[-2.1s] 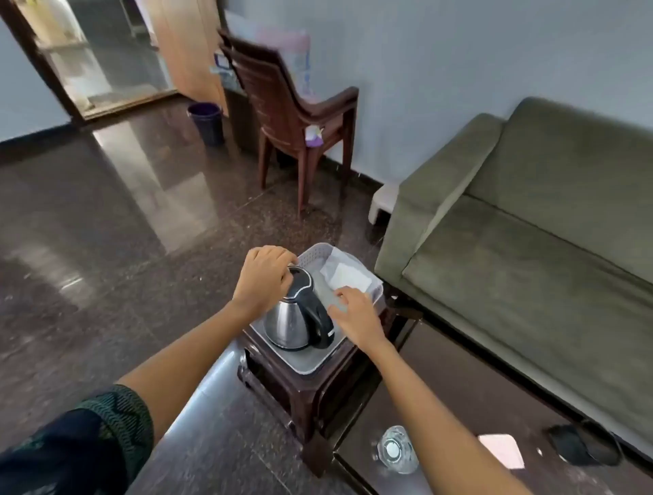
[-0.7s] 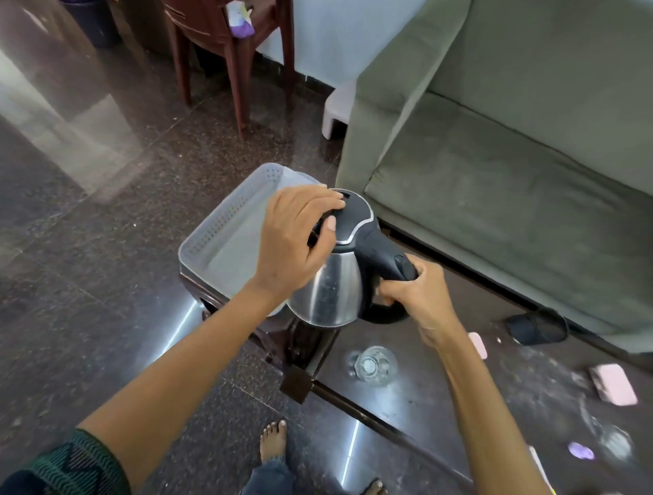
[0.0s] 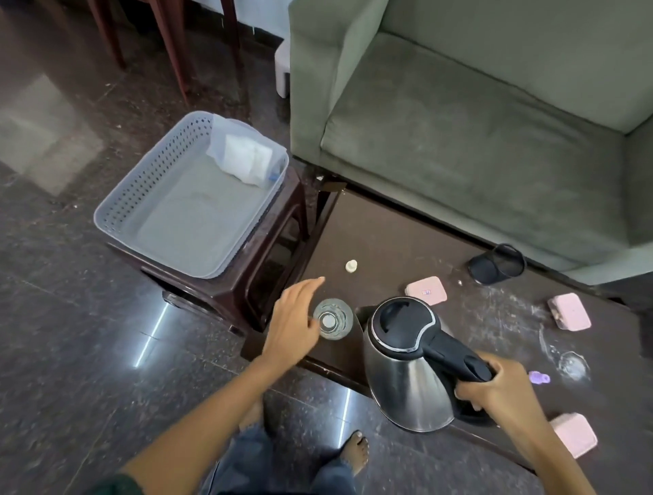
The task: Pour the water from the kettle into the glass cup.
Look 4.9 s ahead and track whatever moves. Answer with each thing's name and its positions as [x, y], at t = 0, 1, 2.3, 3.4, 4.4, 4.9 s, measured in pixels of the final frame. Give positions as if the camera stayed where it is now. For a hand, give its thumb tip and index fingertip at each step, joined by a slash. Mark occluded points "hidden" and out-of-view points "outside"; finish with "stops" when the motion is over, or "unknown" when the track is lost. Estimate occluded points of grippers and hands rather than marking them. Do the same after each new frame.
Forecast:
steel electric kettle with black handle: [410, 365] [395, 358] [399, 353] stops
left hand: [311, 317]/[321, 276] [335, 342]/[330, 295] stops
right hand: [461, 398]/[470, 389] [417, 358]/[421, 354] [411, 333]/[415, 325] [412, 332]/[417, 324] [413, 338]/[416, 330] [413, 338]/[419, 333]

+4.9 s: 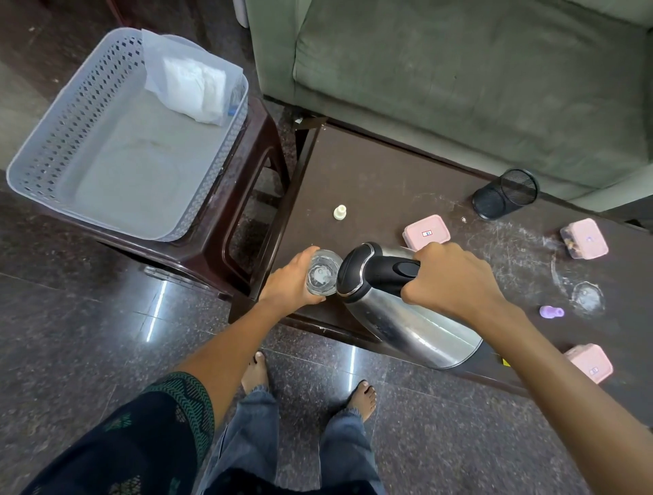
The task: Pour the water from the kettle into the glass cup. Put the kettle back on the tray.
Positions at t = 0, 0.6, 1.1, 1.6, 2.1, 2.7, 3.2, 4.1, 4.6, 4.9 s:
steel electric kettle with black handle: [402, 305] [402, 306] [400, 308] [400, 306] [405, 302] [365, 236] [79, 93] [53, 137] [64, 128] [64, 128]
left hand: [326, 299]/[317, 248] [326, 299]/[317, 248] [327, 299]/[317, 248] [327, 299]/[317, 249] [326, 300]/[316, 248] [252, 231]/[259, 202] [76, 199]/[65, 177] [3, 151]/[15, 142] [58, 122]/[14, 75] [310, 164]/[329, 151]
right hand: [417, 284]/[424, 277] [415, 283]/[418, 274] [413, 284]/[416, 273] [421, 288]/[427, 282] [447, 311]/[455, 302] [455, 273]/[459, 253] [166, 131]/[177, 109] [116, 165]/[97, 144] [186, 174]/[177, 107] [365, 215]/[358, 174]

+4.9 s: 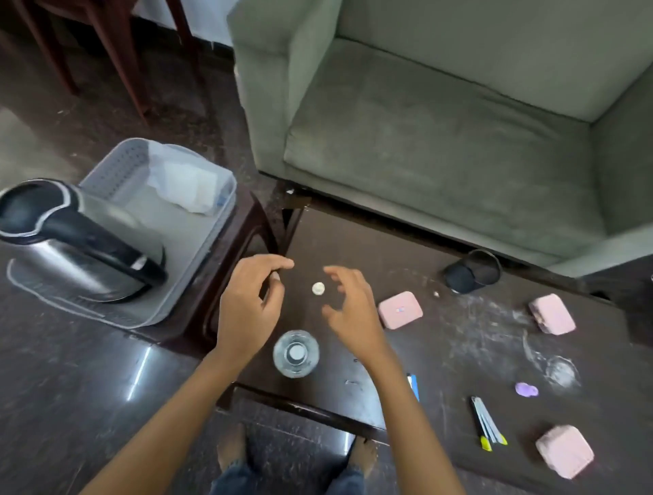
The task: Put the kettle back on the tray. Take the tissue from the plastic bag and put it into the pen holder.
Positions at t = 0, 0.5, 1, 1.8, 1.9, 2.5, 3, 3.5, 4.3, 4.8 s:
clear zip bag with blue seal: [188, 181] [188, 181] [195, 181] [263, 203] [313, 243] [490, 342] [480, 332] [541, 343] [549, 349] [555, 350]
white tissue: [190, 186] [190, 186] [207, 187] [274, 212] [319, 252] hidden hidden [447, 339] [459, 348] [470, 351]
left hand: [271, 274]/[289, 262] [196, 196]/[179, 162] [182, 169]/[192, 154] [285, 179]/[283, 170] [334, 219]/[332, 210] [441, 321]/[464, 344] [428, 315]/[440, 324] [412, 324]/[410, 313] [465, 332]/[477, 329] [476, 334]/[485, 330]
right hand: [325, 311]/[320, 272] [313, 275]/[304, 245] [231, 203]/[222, 174] [307, 209]/[313, 180] [350, 245]/[362, 209] [494, 412]/[477, 363] [454, 334]/[462, 337] [506, 345]/[502, 334] [483, 348]/[467, 338] [470, 330]/[467, 337]

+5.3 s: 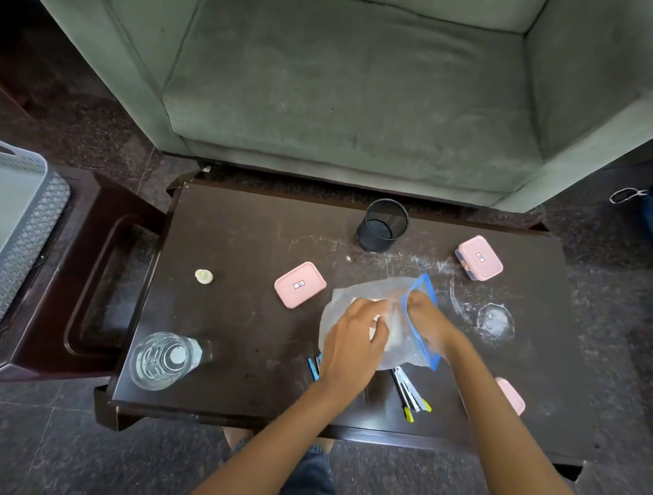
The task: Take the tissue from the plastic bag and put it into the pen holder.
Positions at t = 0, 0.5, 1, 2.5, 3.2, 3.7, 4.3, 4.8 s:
white tissue: [388, 322] [451, 311] [415, 319] [351, 315] [359, 314] [365, 295] [410, 226] [393, 215]
left hand: [381, 313]/[390, 298] [377, 358]/[375, 316] [362, 321]/[365, 281] [334, 297]/[332, 285] [319, 295]/[337, 298] [338, 286]/[339, 259] [341, 228]/[357, 217] [377, 227]/[387, 203]
right hand: [392, 306]/[384, 312] [472, 305]/[467, 305] [433, 312]/[431, 302] [381, 296]/[380, 300] [388, 305]/[384, 301] [385, 308]/[397, 269] [454, 232]/[445, 213] [425, 198]/[406, 192]

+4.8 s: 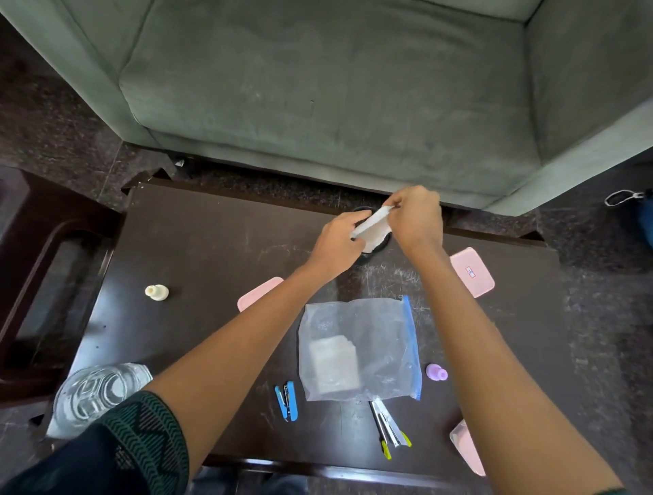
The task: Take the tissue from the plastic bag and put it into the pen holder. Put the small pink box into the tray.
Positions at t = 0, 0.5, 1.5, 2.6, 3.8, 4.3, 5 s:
clear zip bag with blue seal: [359, 349] [359, 349] [344, 327] [238, 261] [232, 263] stops
small pink box: [259, 294] [259, 294] [259, 294] [272, 326] [379, 306] [302, 300] outside
small pink box: [472, 272] [472, 272] [472, 272] [472, 272] [459, 265] [372, 306] outside
left hand: [354, 242]/[366, 213] [328, 236]/[337, 205] [330, 288]/[329, 293] [191, 265]/[185, 241] [390, 329]/[371, 272] [323, 338]/[288, 256] outside
right hand: [408, 210]/[388, 201] [408, 236]/[422, 200] [400, 354]/[427, 321] [279, 343]/[291, 301] [448, 281]/[464, 244] [352, 324]/[375, 266] outside

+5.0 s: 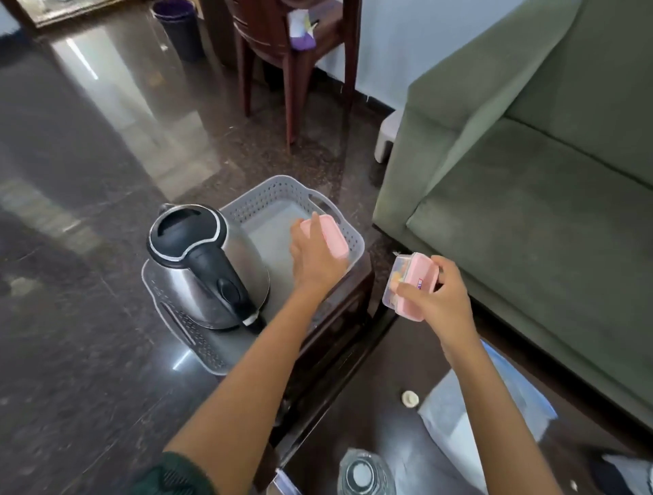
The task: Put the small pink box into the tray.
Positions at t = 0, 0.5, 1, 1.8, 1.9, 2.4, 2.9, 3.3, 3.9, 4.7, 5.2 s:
small pink box: [329, 236] [312, 250] [324, 254] [326, 265] stops
small pink box: [412, 286] [379, 268] [366, 249] [294, 247] [295, 248] [306, 239] stops
small pink box: outside outside outside outside outside outside outside outside outside [452, 379] [324, 213]
left hand: [344, 258]/[314, 216] [312, 268]/[318, 238] [307, 258]/[309, 234] [268, 242]/[281, 239] [272, 242]/[292, 234] [288, 230]/[282, 236] [531, 405]/[548, 403] outside outside [455, 379]/[455, 371] [277, 229]/[287, 228]
right hand: [390, 284]/[420, 262] [359, 269]/[389, 236] [348, 260]/[381, 210] [307, 244]/[282, 230] [308, 249]/[280, 227] [388, 254]/[373, 233] [535, 456]/[520, 421] outside outside [439, 426]/[492, 347] [306, 235]/[345, 201]

